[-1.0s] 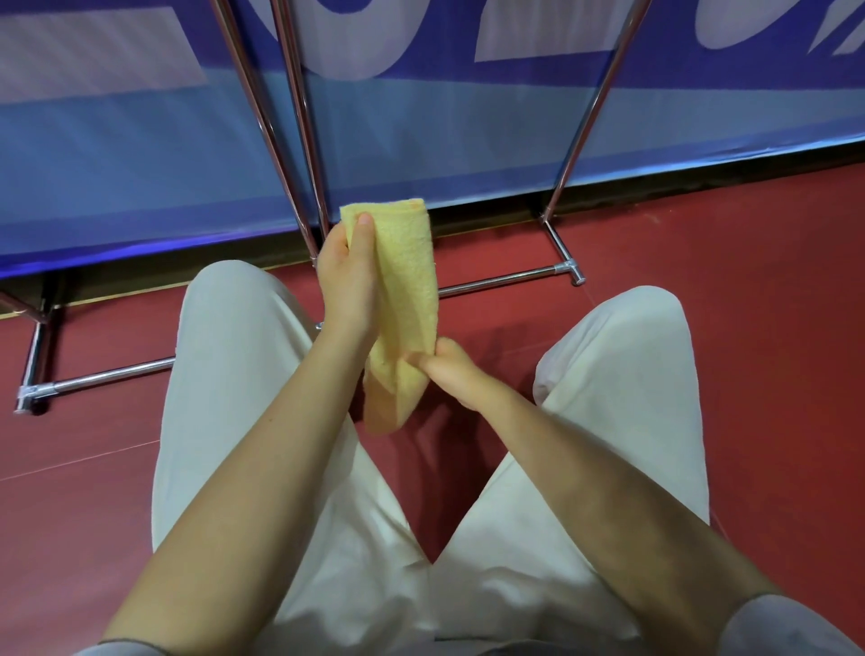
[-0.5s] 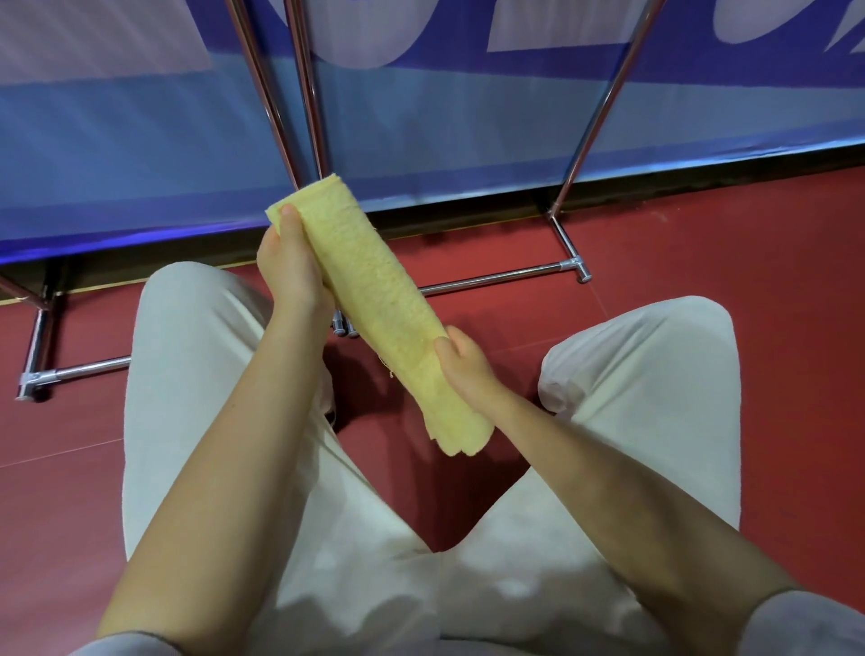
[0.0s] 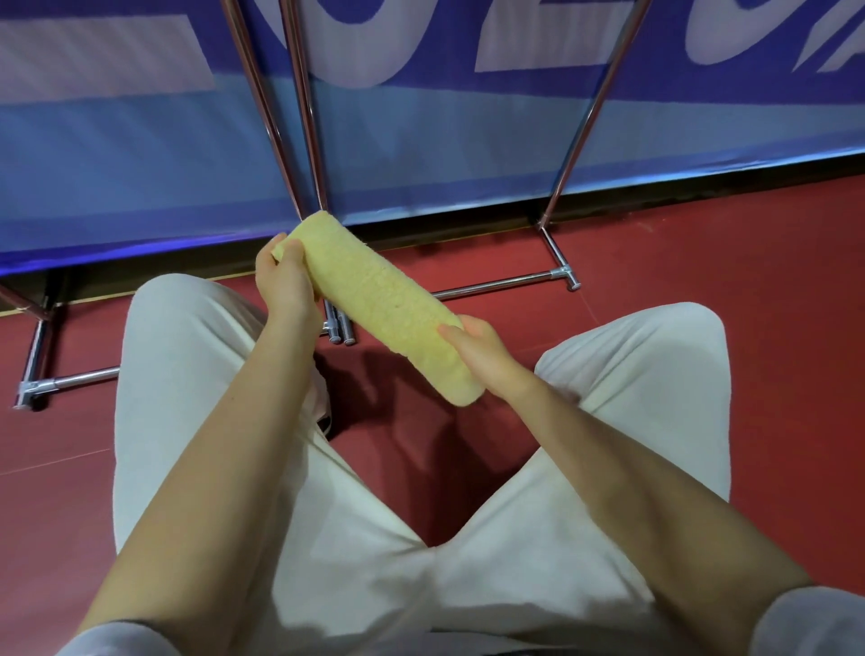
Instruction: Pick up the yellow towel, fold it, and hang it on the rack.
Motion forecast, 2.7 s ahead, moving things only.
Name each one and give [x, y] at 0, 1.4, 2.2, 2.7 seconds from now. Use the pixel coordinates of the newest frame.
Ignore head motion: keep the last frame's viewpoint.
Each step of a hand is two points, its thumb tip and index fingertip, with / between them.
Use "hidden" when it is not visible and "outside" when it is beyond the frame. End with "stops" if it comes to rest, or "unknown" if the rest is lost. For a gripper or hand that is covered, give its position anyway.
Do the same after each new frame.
yellow towel: [380, 303] outside outside outside
left hand: [298, 246]/[292, 234] outside outside outside
right hand: [442, 328]/[434, 333] outside outside outside

